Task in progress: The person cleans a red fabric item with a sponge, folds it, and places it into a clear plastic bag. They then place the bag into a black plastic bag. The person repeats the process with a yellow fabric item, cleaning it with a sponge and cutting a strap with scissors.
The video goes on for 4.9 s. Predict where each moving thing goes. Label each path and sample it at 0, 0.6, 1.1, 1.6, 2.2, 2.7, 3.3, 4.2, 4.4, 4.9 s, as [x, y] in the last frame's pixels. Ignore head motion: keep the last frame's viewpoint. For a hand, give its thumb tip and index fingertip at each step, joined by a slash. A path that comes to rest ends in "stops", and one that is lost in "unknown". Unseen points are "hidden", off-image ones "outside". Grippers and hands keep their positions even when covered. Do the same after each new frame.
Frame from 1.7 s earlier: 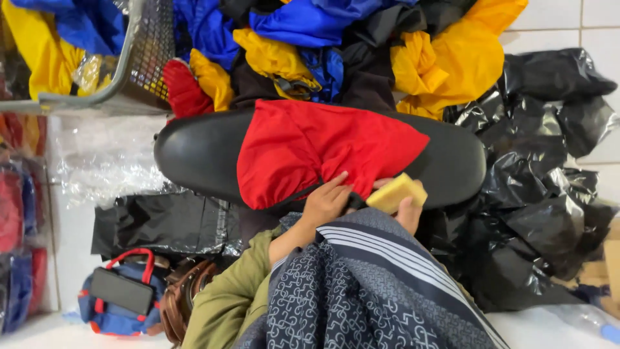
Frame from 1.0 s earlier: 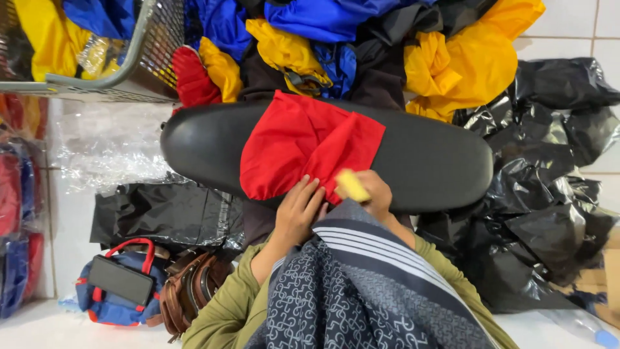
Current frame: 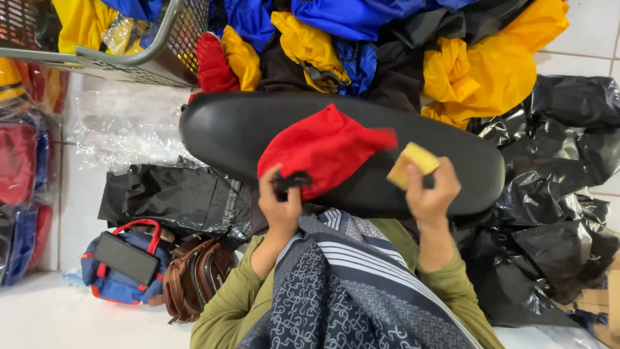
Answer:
red fabric item: [322, 151] [330, 144] [319, 147] [337, 118] [374, 154] [373, 153] [378, 158] [397, 153] [392, 143] [370, 159]
yellow sponge: [413, 165] [294, 158] [301, 175] [468, 151] [424, 122] [416, 95] [381, 141] [445, 160] [495, 166] [397, 132]
left hand: [295, 181]/[281, 167] [286, 162]/[273, 143] [283, 166]/[249, 140] [318, 173]/[319, 178] [362, 199]/[361, 199] [362, 197]/[361, 198] [384, 177]/[394, 162] [376, 156]/[376, 147] [386, 176]/[383, 178] [362, 195]/[361, 195]
right hand: [409, 166]/[422, 169] [296, 166]/[306, 154] [309, 178]/[319, 165] [460, 149]/[479, 150] [413, 129]/[426, 132] [403, 106]/[419, 108] [395, 148]/[388, 146] [449, 159]/[455, 171] [496, 165]/[500, 163] [394, 136]/[406, 142]

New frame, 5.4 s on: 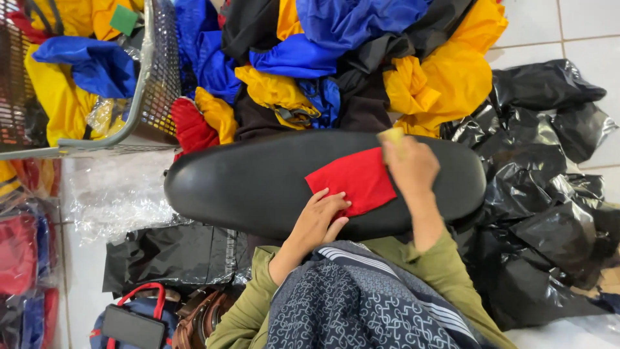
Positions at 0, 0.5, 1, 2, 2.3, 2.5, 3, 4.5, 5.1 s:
red fabric item: [353, 182] [353, 188] [347, 194] [343, 193] [347, 192] [345, 192] [348, 191] [358, 189] [424, 200]
yellow sponge: [391, 140] [338, 197] [216, 175] [243, 239] stops
clear plastic bag: hidden hidden hidden hidden hidden [135, 198] [290, 175] [306, 146] [315, 165]
left hand: [346, 218]/[346, 212] [326, 194]/[333, 193] [216, 178]/[215, 172] [193, 202]/[188, 198] [174, 217]/[168, 209] [137, 216]/[127, 206] [312, 215]/[310, 190] [350, 209]/[341, 171] [315, 194]/[326, 174]
right hand: [382, 149]/[399, 155] [367, 180]/[378, 161] [355, 191]/[381, 161] [353, 189]/[377, 164] [355, 186]/[380, 163] [359, 188]/[376, 163] [359, 187]/[380, 161] [359, 187]/[382, 163] [435, 201]/[462, 188]

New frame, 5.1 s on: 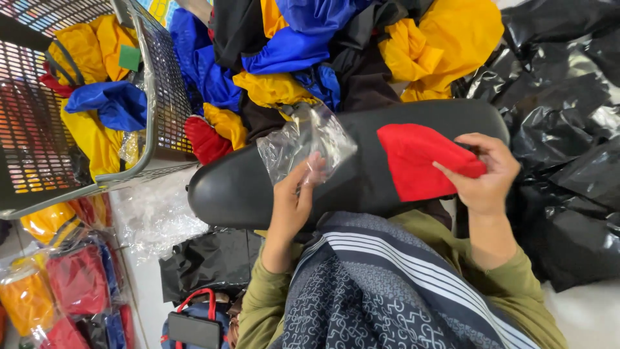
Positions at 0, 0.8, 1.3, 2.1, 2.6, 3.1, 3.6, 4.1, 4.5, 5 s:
red fabric item: [424, 161] [426, 168] [453, 154] [393, 132] [395, 143] [401, 156] [424, 145] [416, 149] [394, 155] [379, 181]
clear plastic bag: [305, 147] [289, 171] [324, 176] [330, 181] [331, 181] [327, 179] [322, 169] [303, 157] [305, 155] [306, 151]
left hand: [311, 176]/[317, 155] [314, 116]/[312, 118] [341, 125]/[352, 124] [351, 121]/[359, 114] [360, 122]/[367, 114] [378, 126]/[380, 96] [337, 211]/[343, 175] [364, 180]/[355, 155] [355, 176]/[354, 156] [374, 198]/[368, 164]
right hand: [436, 159]/[461, 140] [441, 154]/[463, 125] [461, 128]/[453, 106] [397, 113]/[408, 107] [401, 123]/[409, 116] [404, 137]/[412, 128] [433, 125]/[445, 126] [427, 129]/[437, 128] [402, 137]/[413, 128] [392, 155]/[385, 147]

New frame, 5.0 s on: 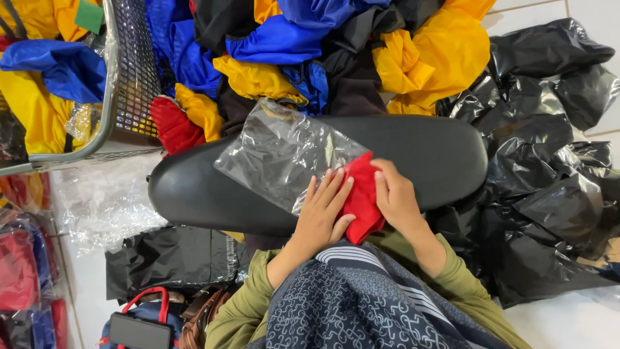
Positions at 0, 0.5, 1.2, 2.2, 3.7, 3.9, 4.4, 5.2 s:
red fabric item: [361, 197] [361, 197] [308, 175] [262, 148] [293, 117] [293, 139] [305, 166] [308, 180]
clear plastic bag: [289, 157] [282, 164] [284, 164] [275, 157] [303, 148] [306, 175] [310, 193] [312, 186]
left hand: [357, 216]/[353, 179] [357, 213]/[358, 182] [372, 230]/[369, 185] [341, 237]/[329, 195] [223, 144]/[253, 130] [270, 204]/[285, 191] [289, 219]/[295, 209] [290, 213]/[295, 203]
right hand: [378, 172]/[372, 162] [367, 183]/[374, 176] [331, 204]/[318, 194] [288, 185]/[270, 166] [327, 113]/[356, 111] [356, 190]/[361, 173] [364, 230]/[360, 220] [354, 200]/[346, 200]

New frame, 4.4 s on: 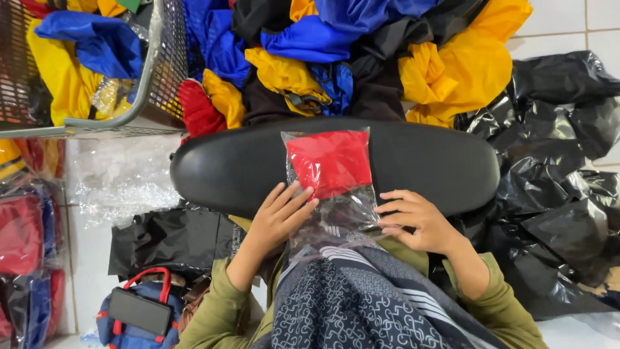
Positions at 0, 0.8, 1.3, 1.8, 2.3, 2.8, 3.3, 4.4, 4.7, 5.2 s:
red fabric item: [329, 163] [327, 179] [325, 179] [331, 176] [325, 166] [322, 165] [323, 181] [333, 183] [332, 183] [329, 180]
clear plastic bag: [331, 189] [329, 184] [325, 170] [328, 163] [324, 156] [321, 155] [321, 169] [332, 183] [331, 182] [328, 180]
left hand: [308, 212]/[315, 203] [306, 208]/[311, 199] [304, 181]/[283, 174] [339, 188]/[351, 164] [336, 180]/[338, 156] [330, 175]/[334, 151] [315, 186]/[274, 148] [300, 198]/[291, 182] [300, 194]/[283, 172] [299, 195]/[271, 173]
right hand: [379, 230]/[376, 220] [370, 202]/[361, 202] [354, 175]/[360, 180] [383, 156]/[380, 152] [321, 188]/[319, 153] [325, 176]/[323, 149] [339, 173]/[365, 139] [364, 189]/[374, 202] [360, 184]/[373, 172] [312, 197]/[298, 173]

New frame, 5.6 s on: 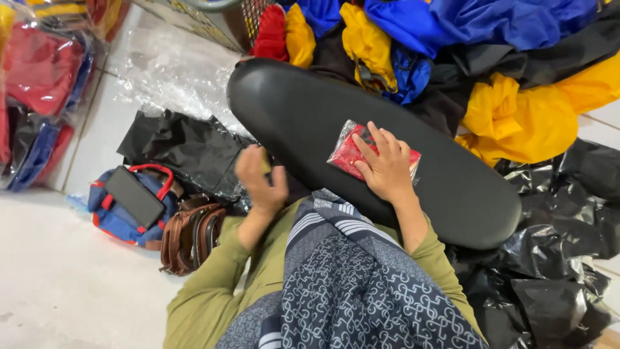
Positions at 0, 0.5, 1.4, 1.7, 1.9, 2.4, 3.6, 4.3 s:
red fabric item: [374, 155] [379, 156] [384, 164] [384, 166] [384, 166] [385, 163] [408, 187] [387, 194]
clear plastic bag: [373, 154] [378, 155] [384, 164] [384, 166] [384, 166] [385, 163] [408, 187] [387, 194]
black plastic bag: [186, 152] [186, 152] [186, 152] [206, 156] [204, 156] [200, 152] [354, 119] [375, 119]
left hand: [280, 164]/[261, 148] [240, 131]/[230, 116] [259, 183]/[223, 161] [235, 179]/[227, 163] [230, 182]/[229, 153] [222, 163]/[222, 162] [354, 152]/[358, 136] [361, 164]/[382, 148]
right hand: [355, 162]/[353, 136] [356, 159]/[356, 134] [366, 164]/[364, 139] [367, 166]/[366, 142] [367, 166]/[366, 142] [366, 163]/[365, 139] [407, 194]/[438, 167] [387, 188]/[397, 163]

